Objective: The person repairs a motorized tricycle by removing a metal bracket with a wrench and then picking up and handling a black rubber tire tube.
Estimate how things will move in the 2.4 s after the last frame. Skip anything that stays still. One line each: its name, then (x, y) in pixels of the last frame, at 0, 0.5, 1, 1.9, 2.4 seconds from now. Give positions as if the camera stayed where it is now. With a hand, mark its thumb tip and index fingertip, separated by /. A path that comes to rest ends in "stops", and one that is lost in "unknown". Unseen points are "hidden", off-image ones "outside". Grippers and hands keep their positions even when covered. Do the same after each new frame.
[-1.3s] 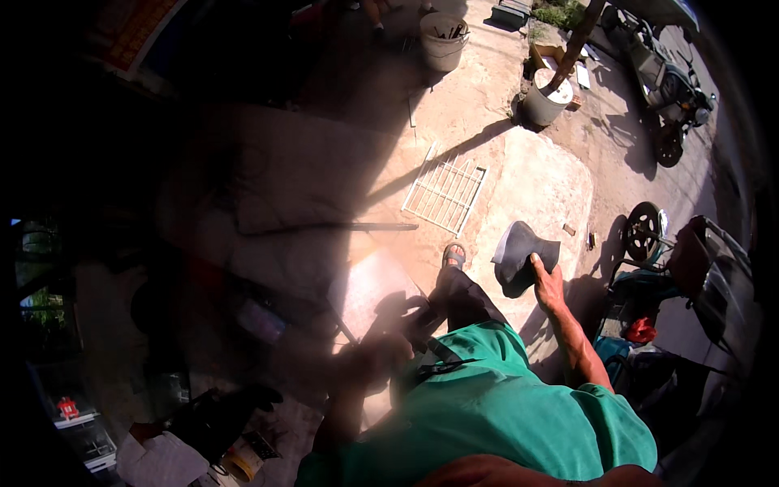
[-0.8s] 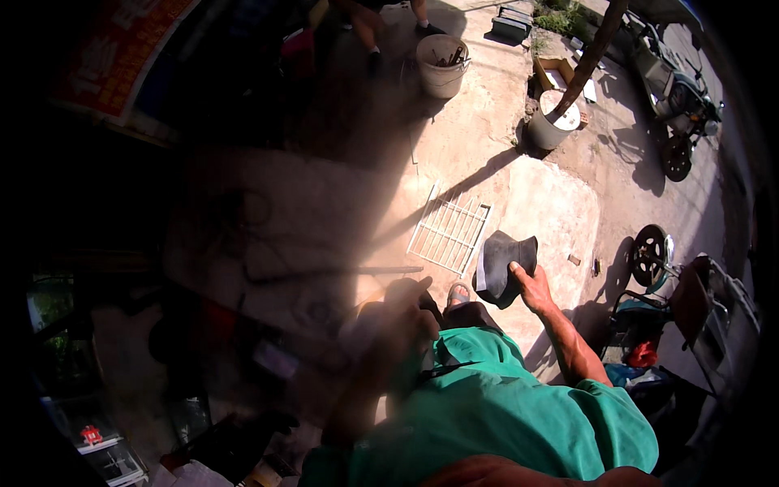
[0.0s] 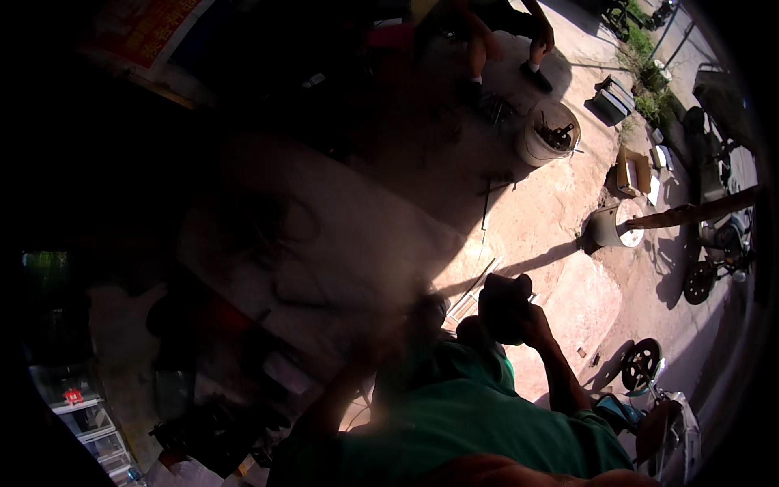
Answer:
black rubber tire tube piece: (504, 306) (460, 208) (409, 171) (315, 202) (268, 199)
left hand: (397, 335)/(405, 325) (374, 263)/(378, 253) (358, 281)/(353, 269) (283, 246)/(294, 240) (253, 205)/(263, 201)
right hand: (499, 315)/(504, 308) (465, 204)/(468, 204) (413, 167)/(417, 164) (321, 207)/(329, 202) (292, 207)/(287, 195)

